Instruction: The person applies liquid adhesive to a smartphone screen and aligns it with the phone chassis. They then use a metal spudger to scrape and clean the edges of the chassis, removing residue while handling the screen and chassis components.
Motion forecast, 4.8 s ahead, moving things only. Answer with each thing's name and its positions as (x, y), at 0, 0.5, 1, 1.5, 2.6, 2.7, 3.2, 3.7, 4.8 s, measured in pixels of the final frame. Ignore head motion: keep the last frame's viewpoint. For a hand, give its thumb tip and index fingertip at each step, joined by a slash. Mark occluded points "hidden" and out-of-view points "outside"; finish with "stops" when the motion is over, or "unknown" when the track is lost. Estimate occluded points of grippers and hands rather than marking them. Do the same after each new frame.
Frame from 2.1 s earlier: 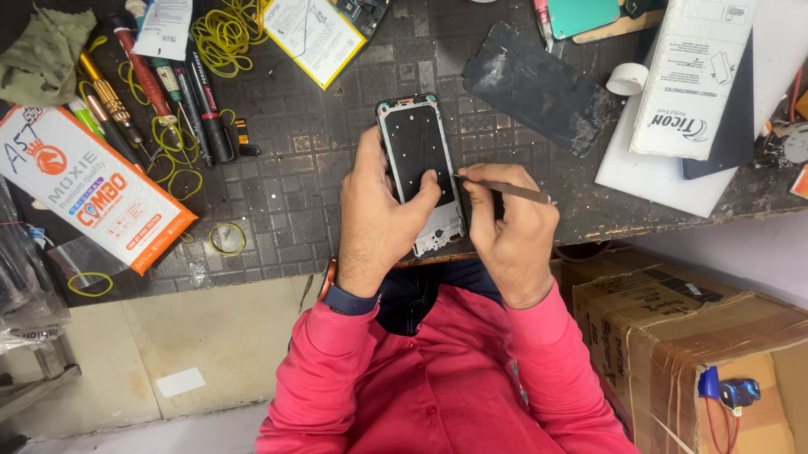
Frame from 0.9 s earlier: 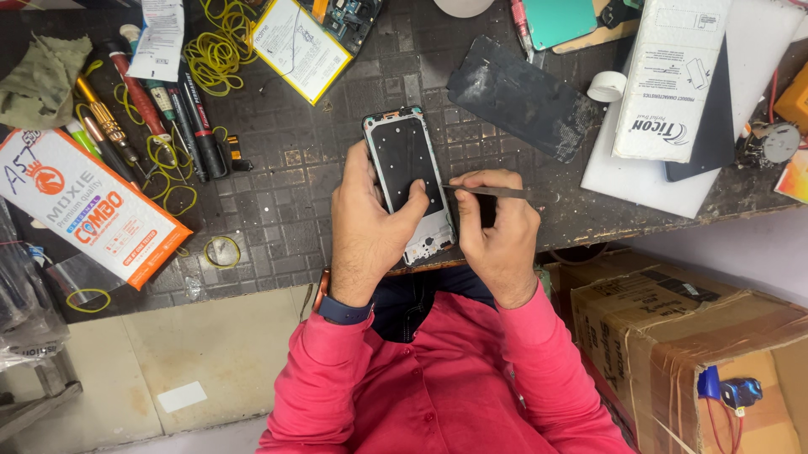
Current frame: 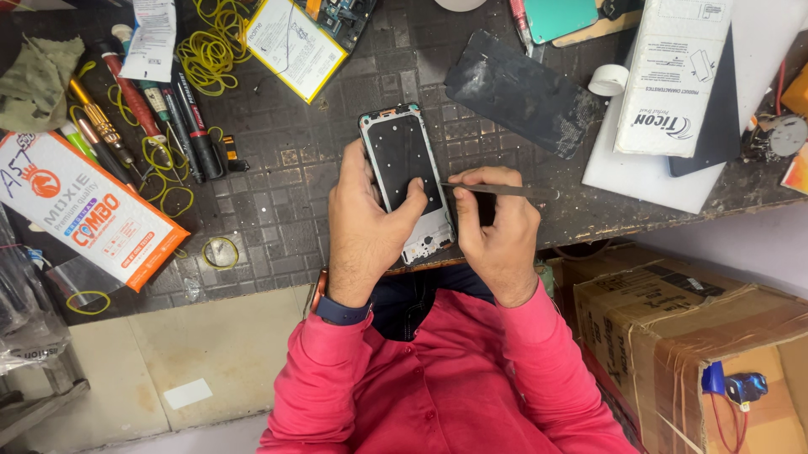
flat metal spudger: (487, 189) (487, 189) (487, 189) (486, 189) (488, 189) (488, 190) (493, 192) (491, 199) (505, 133)
right hand: (461, 185)/(473, 177) (461, 186)/(474, 176) (459, 186)/(473, 176) (461, 186)/(473, 176) (462, 185)/(474, 179) (462, 185)/(474, 179) (461, 187)/(470, 180) (456, 183)/(459, 179) (469, 140)/(464, 139)

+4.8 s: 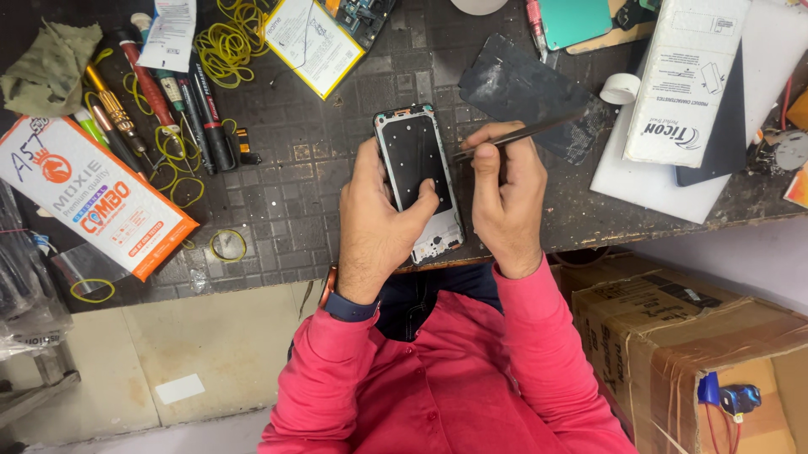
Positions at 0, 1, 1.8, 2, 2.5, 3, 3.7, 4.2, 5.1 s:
flat metal spudger: (518, 134) (486, 118) (458, 122) (456, 122) (495, 120) (564, 136) (480, 142) (461, 130) (461, 126)
left hand: (427, 181)/(397, 135) (432, 197)/(410, 151) (437, 204)/(417, 157) (435, 203)/(415, 155) (435, 202)/(409, 155) (432, 198)/(408, 154) (432, 201)/(408, 157) (438, 197)/(420, 152) (427, 187)/(402, 134)
right hand: (481, 139)/(476, 139) (455, 136)/(467, 126) (465, 129)/(477, 133) (460, 131)/(474, 135) (470, 137)/(479, 141) (508, 155)/(506, 162) (461, 140)/(471, 138) (454, 139)/(471, 136) (456, 134)/(469, 130)

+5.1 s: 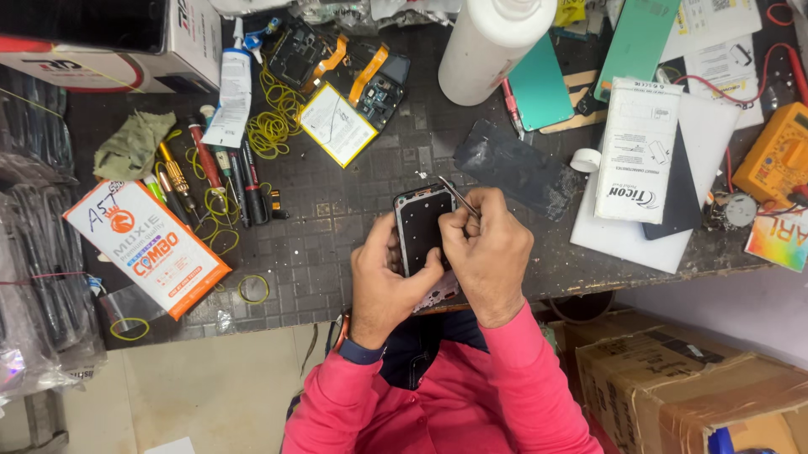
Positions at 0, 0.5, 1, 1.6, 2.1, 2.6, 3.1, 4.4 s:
smartphone chassis with silver frame and black panel: (427, 246) (427, 241) (435, 248) (455, 264) (454, 263) (455, 263) (454, 264) (449, 260)
flat metal spudger: (463, 202) (504, 231) (548, 207) (539, 213) (538, 218) (538, 218) (525, 223) (524, 213)
left hand: (435, 252)/(415, 208) (435, 247)/(415, 209) (441, 249)/(425, 209) (459, 247)/(436, 260) (459, 246)/(440, 255) (460, 246)/(440, 255) (459, 247)/(440, 252) (453, 241)/(436, 241)
right hand: (459, 208)/(470, 205) (499, 238)/(496, 250) (533, 230)/(519, 222) (511, 220)/(517, 209) (509, 221)/(515, 213) (508, 222)/(514, 214) (503, 225)/(506, 221) (494, 217)/(497, 212)

